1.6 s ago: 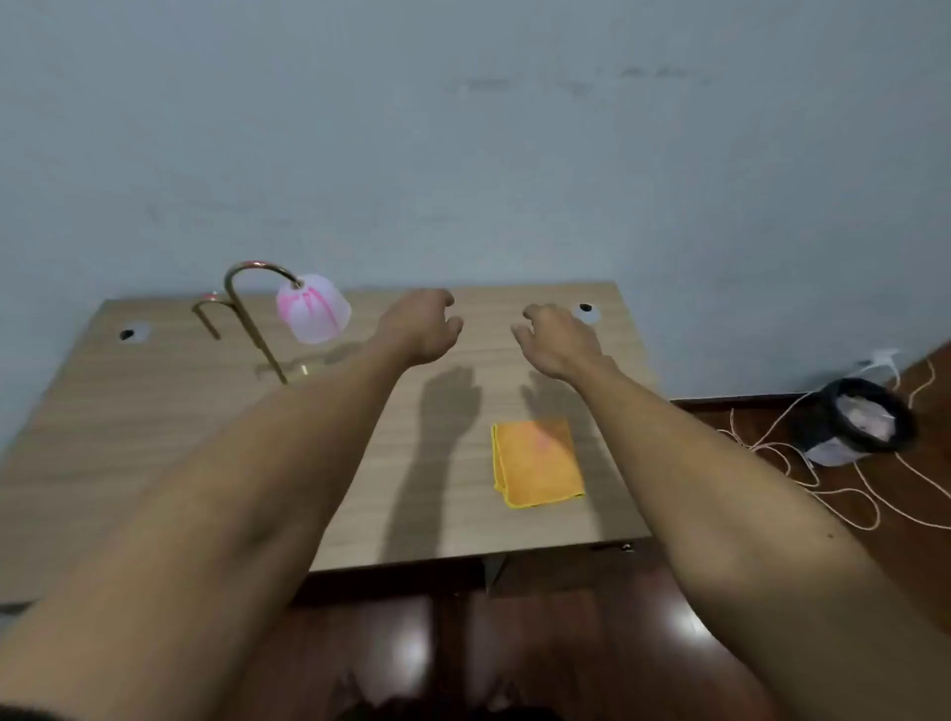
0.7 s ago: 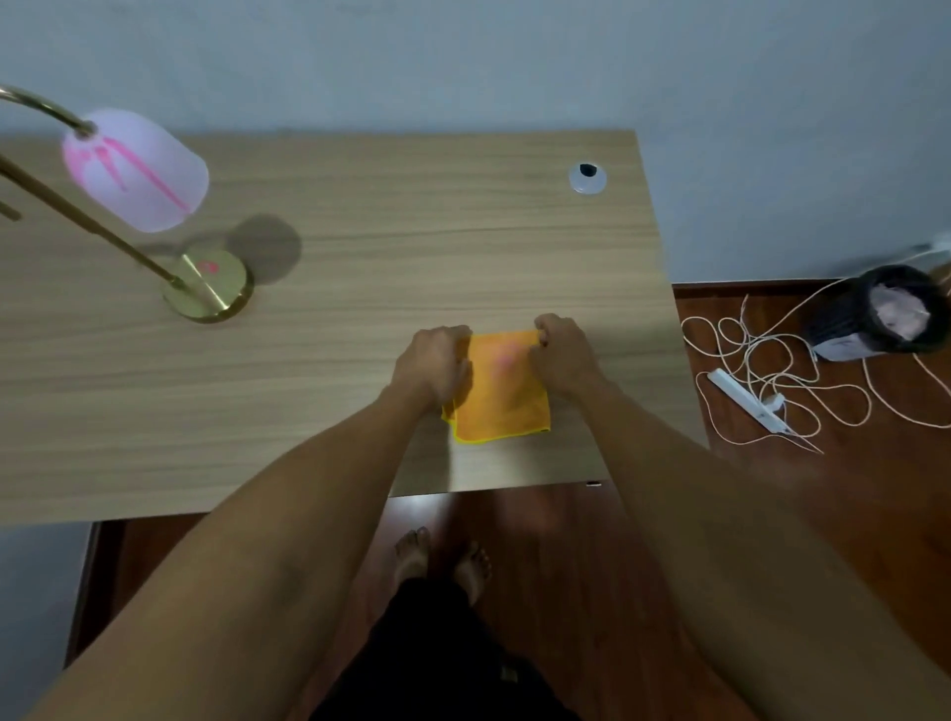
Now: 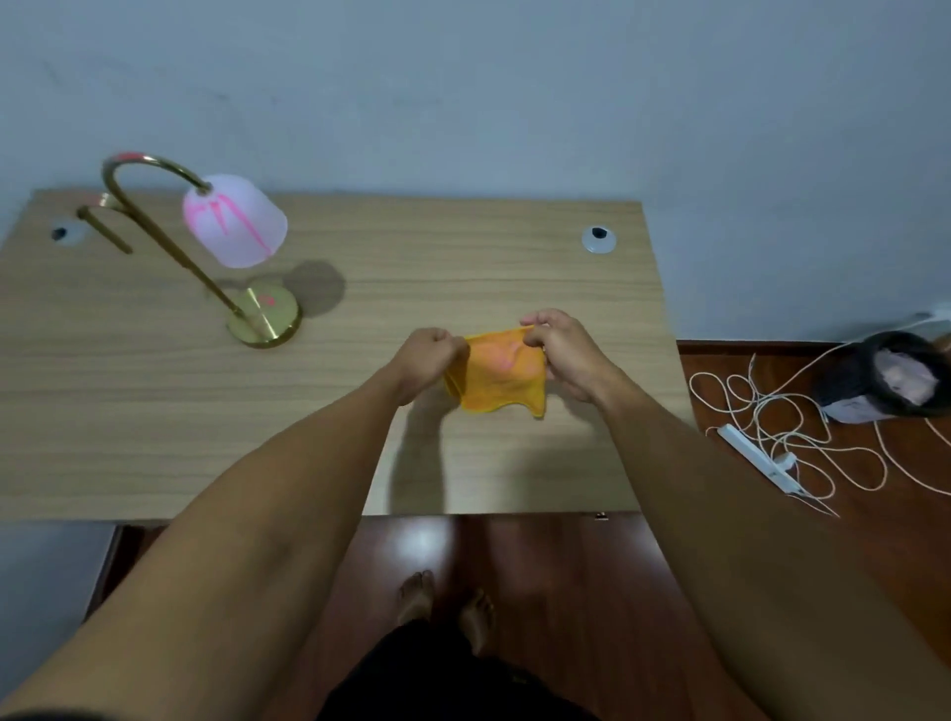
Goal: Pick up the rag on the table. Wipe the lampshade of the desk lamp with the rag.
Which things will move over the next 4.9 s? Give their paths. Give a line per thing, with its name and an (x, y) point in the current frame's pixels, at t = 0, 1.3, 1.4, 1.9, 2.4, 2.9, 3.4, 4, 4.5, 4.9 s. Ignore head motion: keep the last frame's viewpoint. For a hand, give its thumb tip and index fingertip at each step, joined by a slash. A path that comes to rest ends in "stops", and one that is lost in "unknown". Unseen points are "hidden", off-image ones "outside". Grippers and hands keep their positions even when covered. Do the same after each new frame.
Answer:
orange rag: (499, 372) (202, 231) (180, 228) (127, 214) (181, 254) (117, 226) (89, 207) (123, 222) (160, 261) (163, 328)
left hand: (464, 354)/(459, 359) (75, 179)/(82, 142) (85, 180)/(97, 151) (87, 172)/(102, 179) (84, 171)/(99, 179) (87, 170)/(102, 178) (84, 168)/(103, 178) (86, 169)/(105, 173) (89, 169)/(108, 171) (94, 170)/(113, 172)
right hand: (525, 340)/(518, 326) (313, 178)/(286, 204) (284, 184)/(272, 199) (182, 227)/(226, 194) (252, 252)/(271, 245) (183, 270)/(216, 231) (169, 227)/(214, 201) (178, 263)/(179, 217) (212, 310)/(209, 267) (230, 323)/(238, 282)

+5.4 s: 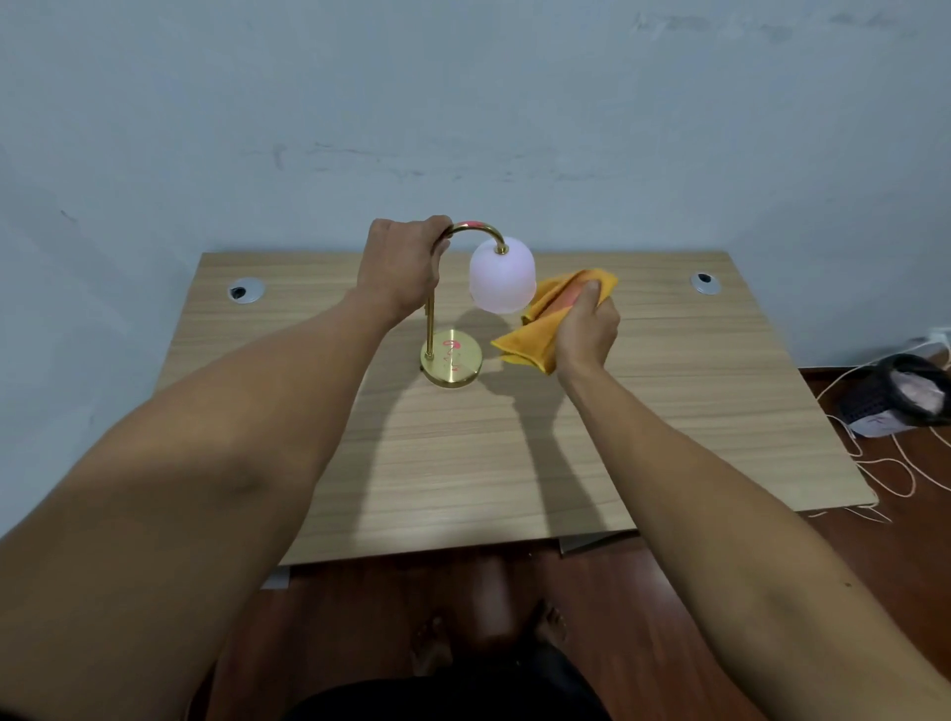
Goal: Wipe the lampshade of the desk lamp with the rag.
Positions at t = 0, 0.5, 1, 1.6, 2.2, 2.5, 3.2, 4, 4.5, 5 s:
orange rag: (551, 318) (521, 271) (493, 273) (501, 287) (504, 303) (552, 358) (509, 261) (505, 352) (534, 267) (496, 333)
right hand: (594, 285)/(566, 297) (489, 310)/(499, 272) (452, 327)/(459, 294) (482, 336)/(476, 303) (510, 344)/(495, 311) (568, 324)/(571, 329) (513, 243)/(501, 250) (497, 366)/(493, 341) (554, 225)/(526, 239) (475, 346)/(490, 314)

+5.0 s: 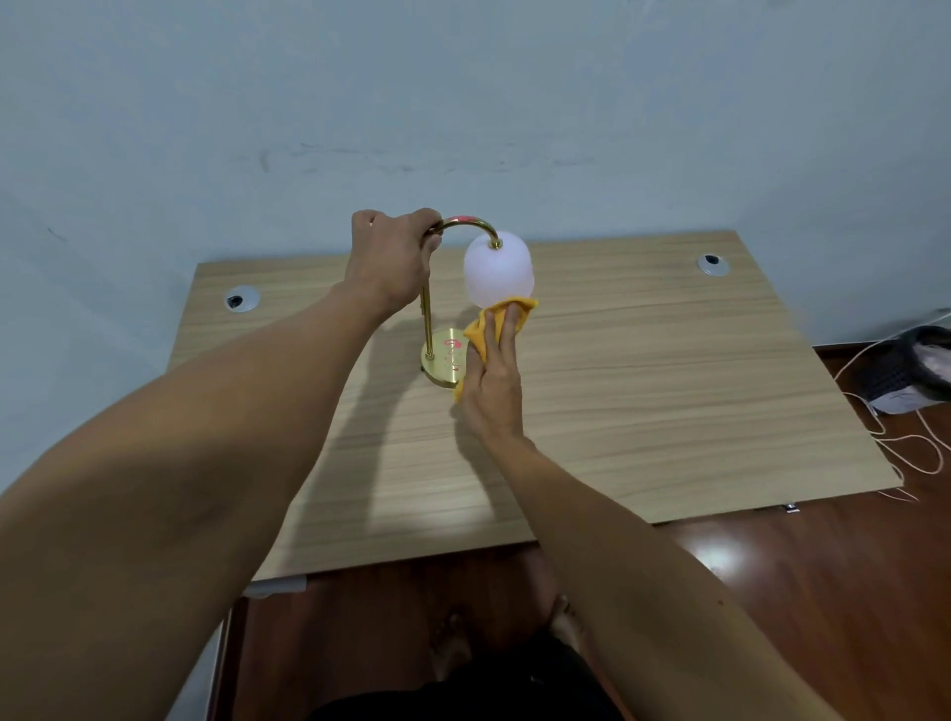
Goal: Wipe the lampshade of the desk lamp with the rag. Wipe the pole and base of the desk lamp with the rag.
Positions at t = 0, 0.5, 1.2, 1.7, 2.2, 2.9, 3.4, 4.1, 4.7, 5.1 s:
orange rag: (493, 330) (540, 262) (497, 270) (499, 286) (522, 350) (504, 321) (507, 287) (481, 216) (464, 226) (469, 229)
left hand: (430, 228)/(434, 231) (428, 228)/(433, 229) (428, 228)/(433, 228) (428, 230)/(432, 232) (427, 231)/(432, 234) (427, 228)/(431, 235) (437, 239)/(432, 239) (409, 283)/(404, 266) (406, 309)/(404, 317) (410, 309)/(409, 318)
right hand: (472, 344)/(486, 311) (502, 248)/(501, 232) (465, 320)/(467, 276) (477, 330)/(468, 290) (525, 359)/(523, 345) (477, 338)/(505, 306) (573, 229)/(543, 259) (467, 215)/(457, 223) (445, 233)/(447, 227) (445, 252)/(440, 237)

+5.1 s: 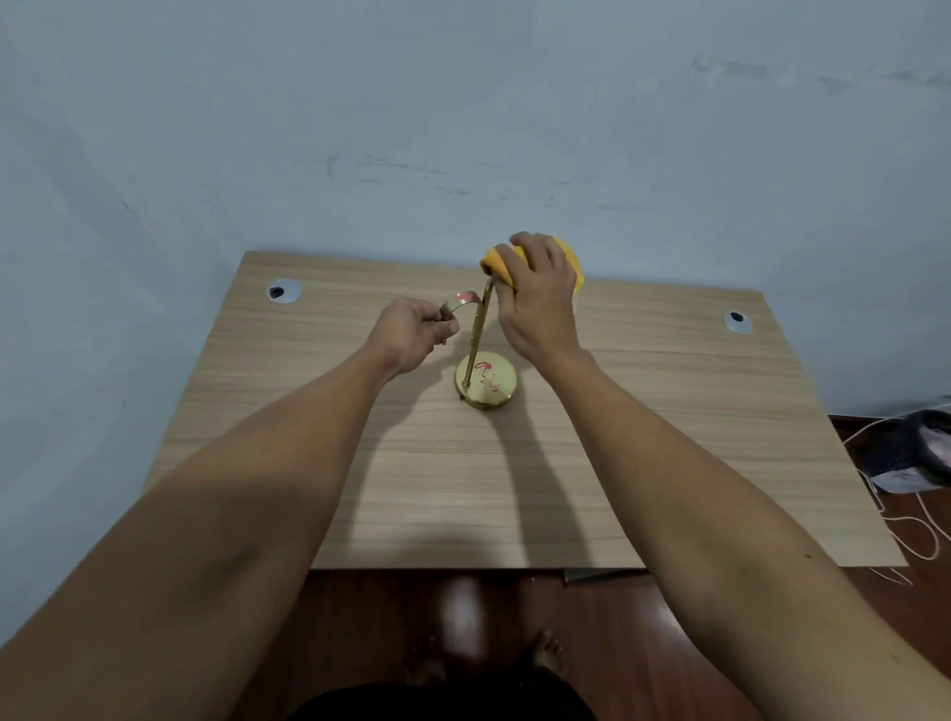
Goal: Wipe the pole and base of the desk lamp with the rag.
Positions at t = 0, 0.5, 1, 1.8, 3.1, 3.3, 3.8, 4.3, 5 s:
orange rag: (529, 260) (541, 255) (543, 254) (555, 306) (529, 239) (525, 261) (553, 242) (494, 303) (501, 328)
left hand: (458, 325)/(455, 334) (462, 326)/(457, 335) (466, 329)/(460, 339) (466, 330)/(463, 338) (464, 329)/(463, 335) (458, 326)/(456, 331) (461, 326)/(458, 330) (454, 340)/(461, 331) (465, 346)/(463, 338)
right hand: (504, 278)/(500, 263) (504, 292)/(496, 274) (512, 293)/(500, 274) (571, 312)/(559, 295) (537, 248)/(518, 256) (534, 252)/(517, 266) (580, 229)/(561, 225) (475, 338)/(456, 302) (519, 336)/(506, 300)

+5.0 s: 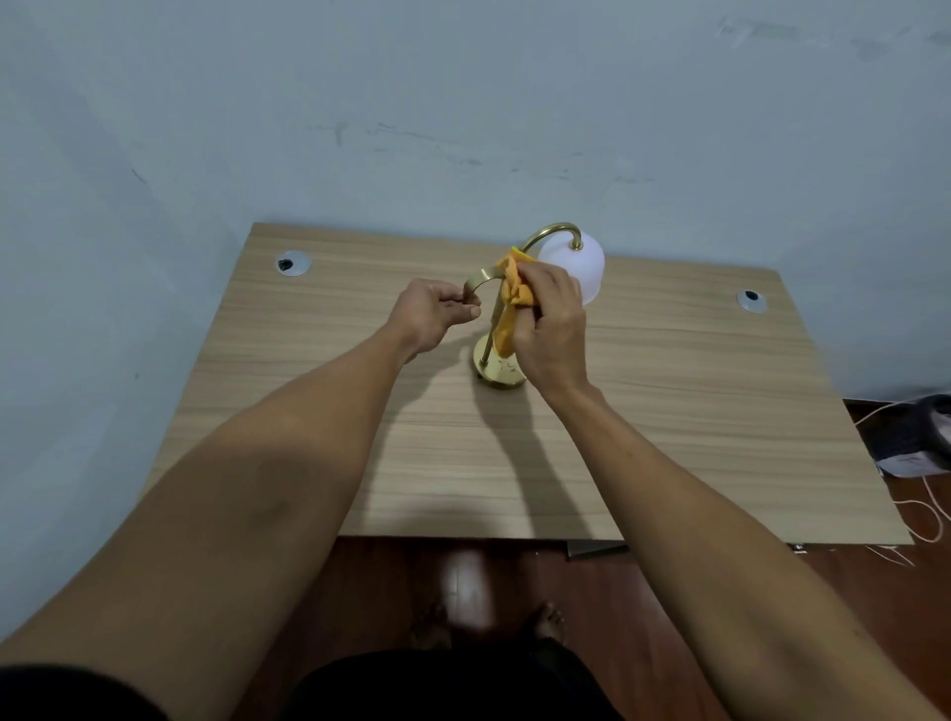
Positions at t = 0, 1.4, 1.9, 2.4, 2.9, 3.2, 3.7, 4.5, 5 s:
orange rag: (513, 297) (502, 265) (497, 276) (495, 295) (548, 367) (545, 355) (504, 340) (520, 350) (523, 350)
left hand: (475, 316)/(473, 309) (464, 317)/(472, 316) (475, 316)/(477, 311) (476, 317)/(475, 313) (476, 331)/(463, 313) (488, 360)/(462, 337) (515, 369)/(492, 342) (514, 378)/(479, 343) (508, 380)/(481, 343)
right hand: (531, 306)/(518, 269) (506, 297)/(476, 293) (514, 310)/(487, 281) (514, 304)/(495, 270) (565, 357)/(552, 331) (562, 349)/(547, 329) (507, 353)/(500, 327) (522, 370)/(501, 348) (521, 371)/(499, 353)

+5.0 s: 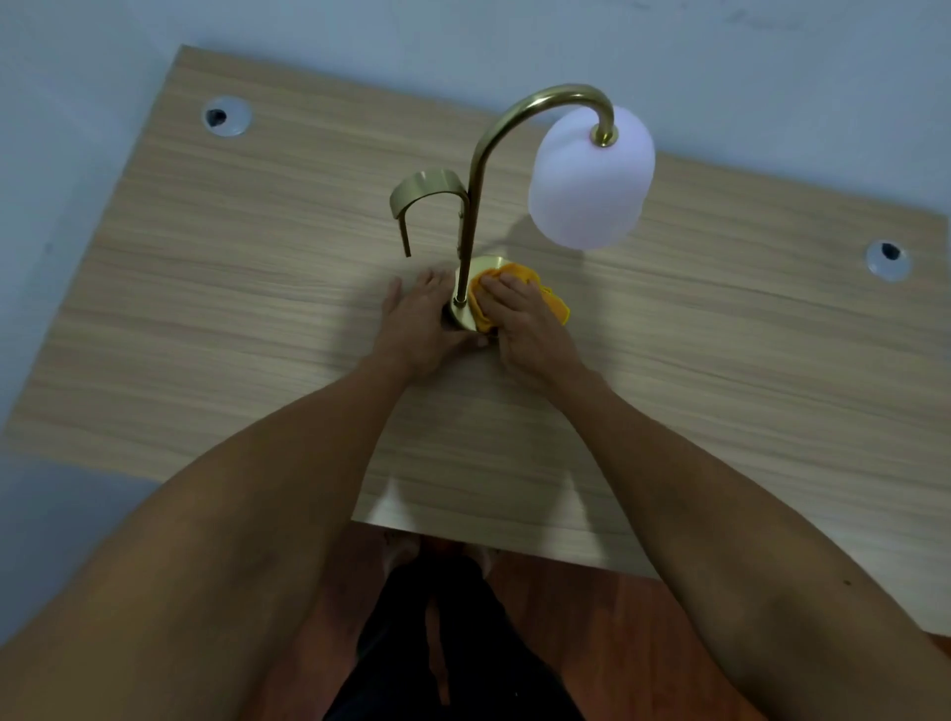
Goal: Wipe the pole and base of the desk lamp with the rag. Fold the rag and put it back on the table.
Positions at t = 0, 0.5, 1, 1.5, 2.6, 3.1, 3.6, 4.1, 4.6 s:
orange rag: (514, 294) (520, 277) (510, 316) (551, 313) (478, 380) (475, 369) (564, 377) (849, 484) outside
left hand: (485, 334)/(462, 273) (475, 337)/(456, 269) (470, 332)/(457, 274) (433, 334)/(420, 259) (429, 340)/(451, 335) (423, 337)/(409, 339) (484, 295)/(483, 294) (798, 462)/(768, 404) (924, 475)/(923, 497)
right hand: (504, 325)/(481, 293) (545, 284)/(522, 259) (499, 341)/(492, 298) (570, 304)/(544, 297) (512, 355)/(489, 331) (527, 324)/(517, 327) (560, 285)/(578, 308) (789, 391)/(808, 397) outside

